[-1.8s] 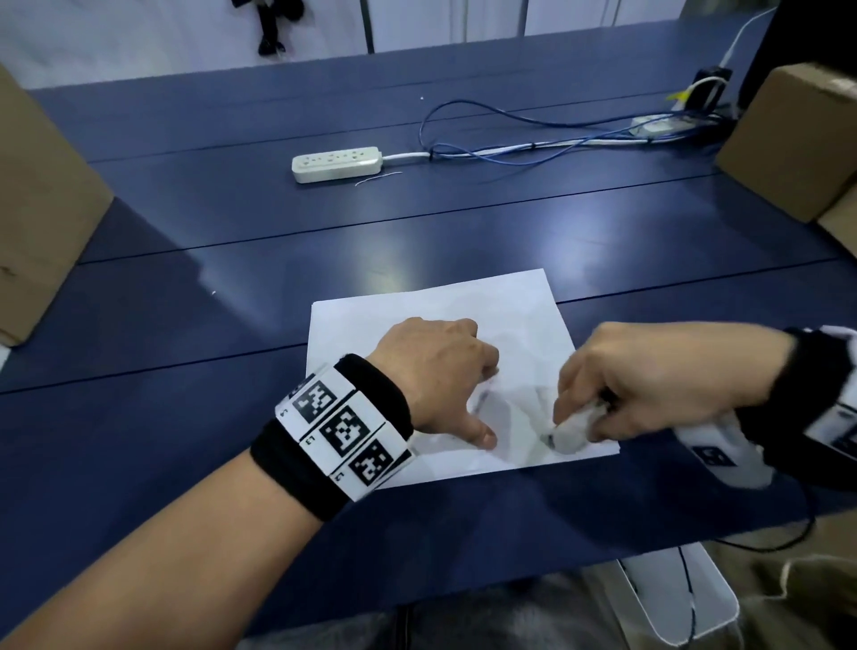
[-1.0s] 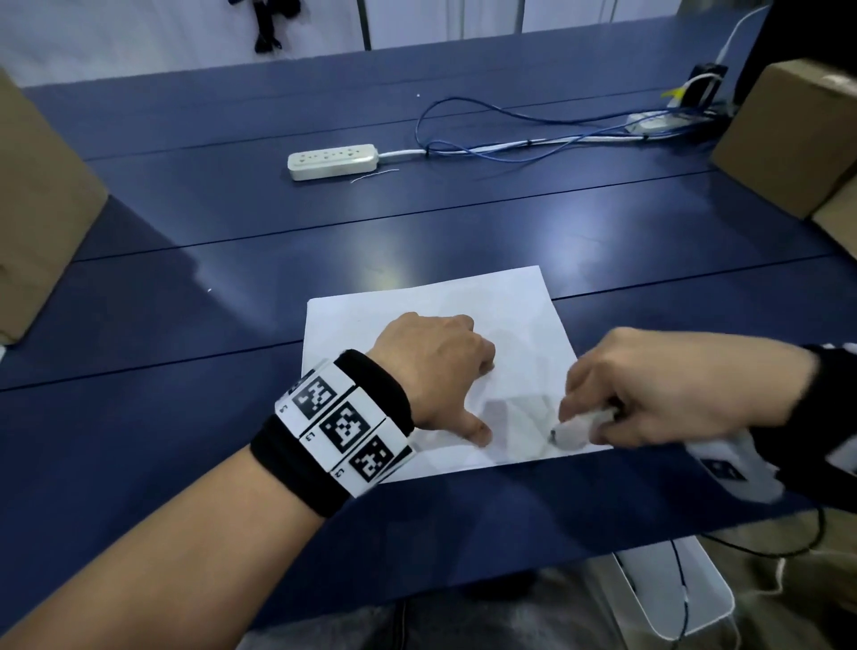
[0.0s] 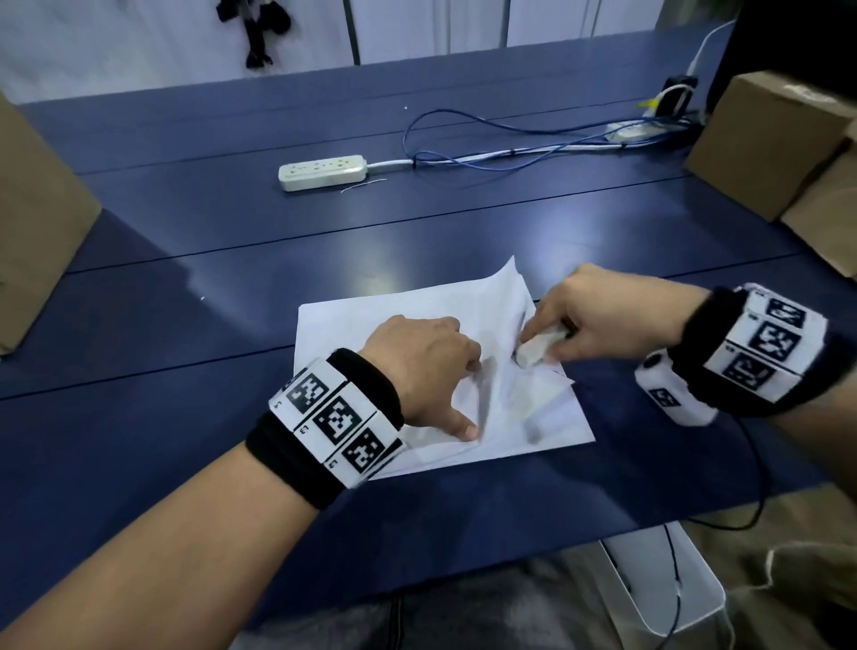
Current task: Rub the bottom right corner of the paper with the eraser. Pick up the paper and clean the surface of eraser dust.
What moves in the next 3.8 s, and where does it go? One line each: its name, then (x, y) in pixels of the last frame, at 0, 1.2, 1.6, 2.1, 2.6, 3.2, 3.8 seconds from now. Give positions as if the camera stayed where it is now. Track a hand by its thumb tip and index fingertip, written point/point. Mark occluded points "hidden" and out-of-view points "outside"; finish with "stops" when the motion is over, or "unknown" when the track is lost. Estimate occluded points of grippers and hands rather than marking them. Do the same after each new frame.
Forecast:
white eraser: (538, 347) (539, 374) (537, 375) (524, 336) (538, 361) (625, 285) hidden
left hand: (483, 432)/(476, 367) (499, 440)/(481, 365) (501, 439)/(483, 366) (499, 441)/(482, 368) (497, 443)/(482, 367) (455, 365)/(423, 305) (284, 359)/(276, 369)
right hand: (543, 358)/(510, 347) (544, 375)/(523, 372) (541, 383)/(520, 378) (523, 352)/(521, 343) (539, 378)/(534, 373) (636, 298)/(643, 296) (561, 315)/(590, 331)

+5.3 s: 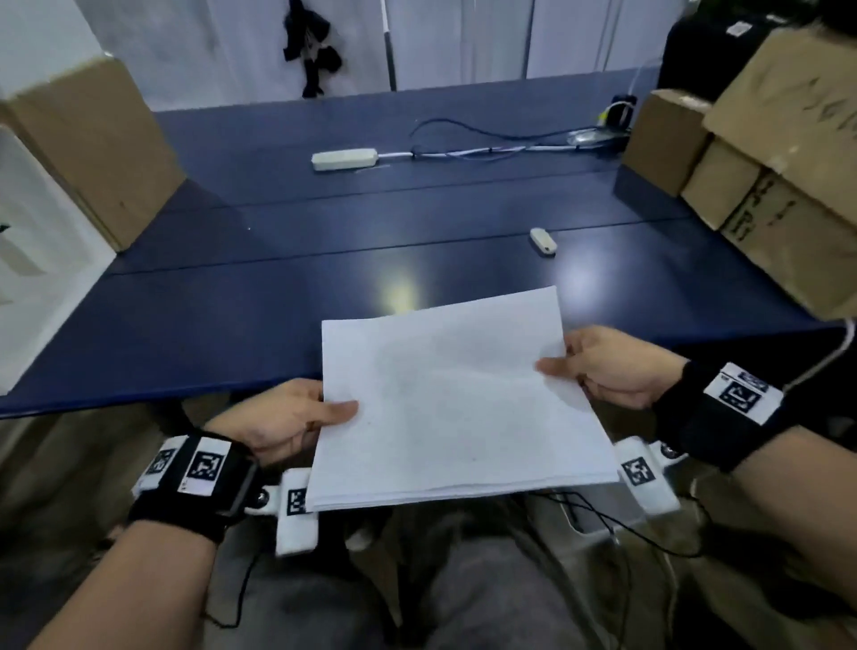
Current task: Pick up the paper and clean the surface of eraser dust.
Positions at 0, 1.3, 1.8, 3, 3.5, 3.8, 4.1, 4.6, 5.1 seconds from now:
white paper: (453, 399) (541, 458) (536, 467) (558, 446) (548, 437) (529, 444) (550, 438) (563, 448) (580, 456)
left hand: (358, 410)/(368, 411) (501, 447)/(495, 454) (492, 456)/(487, 466) (504, 438)/(496, 447) (496, 435)/(489, 440) (484, 442)/(473, 434) (497, 444)/(485, 448) (510, 446)/(501, 450) (514, 447)/(506, 450)
right hand: (539, 371)/(520, 370) (551, 431)/(541, 431) (548, 440)/(548, 451) (530, 464)/(501, 454) (544, 450)/(516, 442) unknown

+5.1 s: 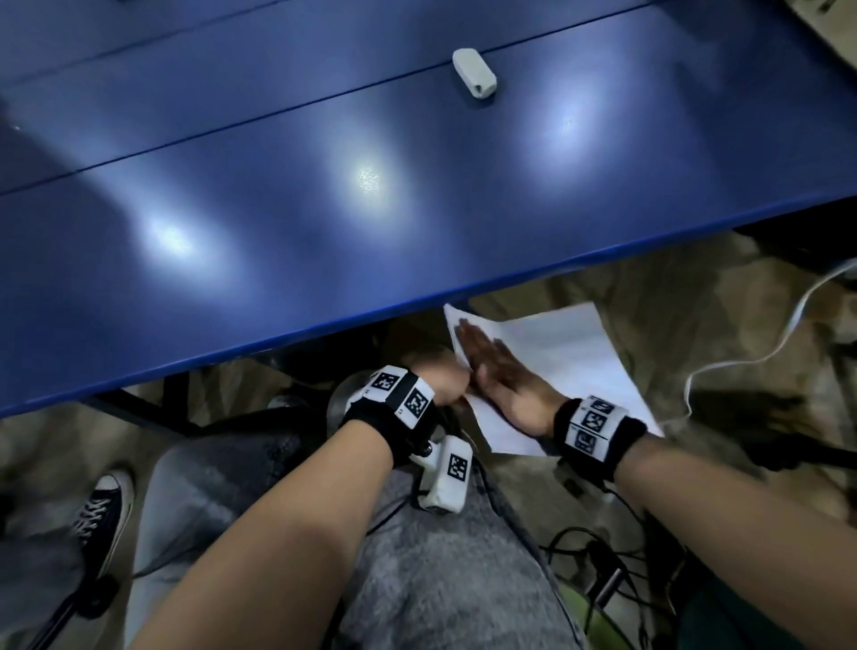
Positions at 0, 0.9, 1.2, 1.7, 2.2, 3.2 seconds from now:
white paper: (549, 375) (516, 363) (495, 374) (489, 377) (445, 411) (262, 112)
left hand: (466, 379)/(459, 379) (456, 366)/(443, 361) (437, 370)/(422, 362) (437, 375)/(426, 375) (334, 430)/(338, 425) (161, 126)/(128, 140)
right hand: (472, 365)/(462, 333) (493, 363)/(481, 338) unknown

